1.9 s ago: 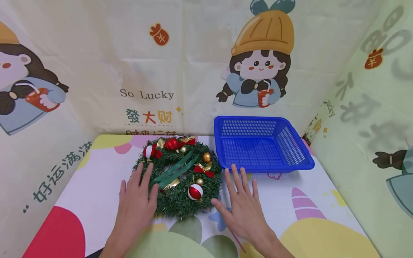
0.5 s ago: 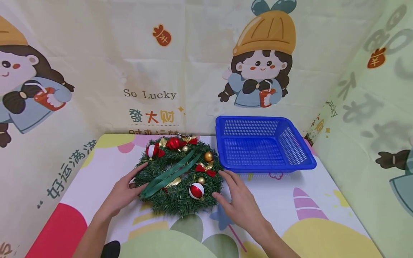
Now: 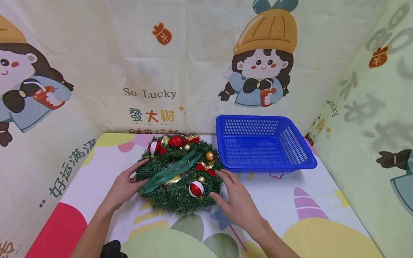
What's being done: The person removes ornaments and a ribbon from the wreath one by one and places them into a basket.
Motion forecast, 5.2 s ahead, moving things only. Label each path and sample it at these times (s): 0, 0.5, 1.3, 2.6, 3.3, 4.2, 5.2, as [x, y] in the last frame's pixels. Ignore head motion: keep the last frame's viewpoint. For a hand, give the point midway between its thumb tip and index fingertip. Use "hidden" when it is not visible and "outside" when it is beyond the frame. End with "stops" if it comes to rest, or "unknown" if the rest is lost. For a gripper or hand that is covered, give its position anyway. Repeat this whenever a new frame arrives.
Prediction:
red and white ball ornament: [196, 189] [196, 189] [196, 189] [196, 189] [196, 188] [196, 188] [203, 180]
right hand: [212, 184] [210, 183] [207, 183] [201, 185] [195, 191] [193, 190] [201, 182]

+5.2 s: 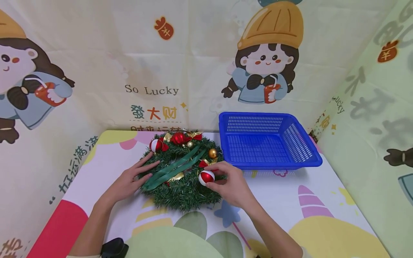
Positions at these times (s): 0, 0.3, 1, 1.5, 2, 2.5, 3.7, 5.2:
red and white ball ornament: [206, 178] [210, 174] [226, 155] [231, 151] [236, 151] [237, 152] [236, 154] [232, 148]
right hand: [205, 180] [209, 175] [225, 156] [231, 152] stops

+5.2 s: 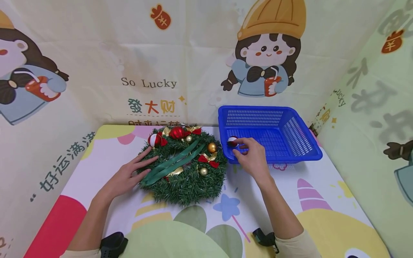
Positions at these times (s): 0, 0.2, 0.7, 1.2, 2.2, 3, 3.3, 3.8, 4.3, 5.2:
right hand: [234, 147] [234, 147] [232, 147] [222, 152] [202, 172] [201, 176] [201, 176] [201, 176] [200, 177] [202, 169]

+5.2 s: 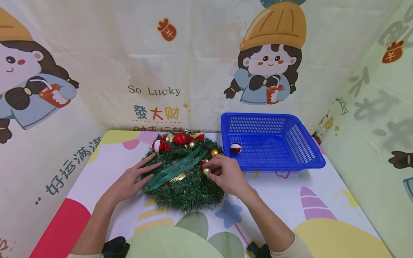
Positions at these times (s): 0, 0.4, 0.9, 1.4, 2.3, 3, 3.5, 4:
small pale gold ball ornament: [206, 171] [211, 165] [220, 158] [230, 152] [237, 149] [238, 151] [238, 153] [238, 154]
right hand: [205, 174] [208, 167] [219, 160] [229, 153] [237, 150] [238, 152] [238, 155] [238, 156]

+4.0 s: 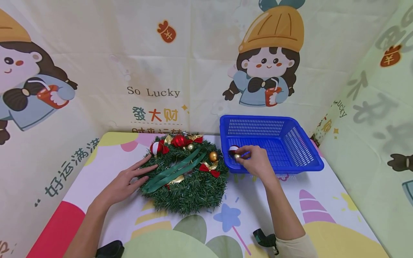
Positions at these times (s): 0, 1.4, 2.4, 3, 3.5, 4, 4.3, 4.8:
right hand: [237, 158] [214, 150] [213, 156] [213, 156] [211, 157] [208, 155] [209, 154] [213, 151]

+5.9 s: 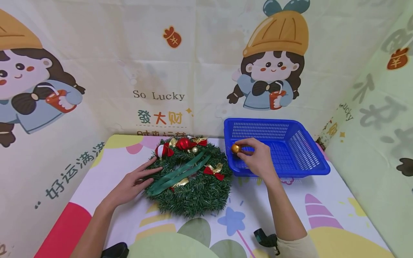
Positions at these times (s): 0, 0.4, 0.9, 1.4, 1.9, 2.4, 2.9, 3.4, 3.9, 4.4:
orange-gold ball ornament: [236, 148] [238, 151] [240, 155] [240, 157] [239, 158] [240, 164] [240, 164] [240, 164] [240, 164] hidden
right hand: [237, 150] [239, 152] [240, 156] [241, 158] [240, 159] [240, 159] [239, 157] [238, 151] [235, 145] [222, 144]

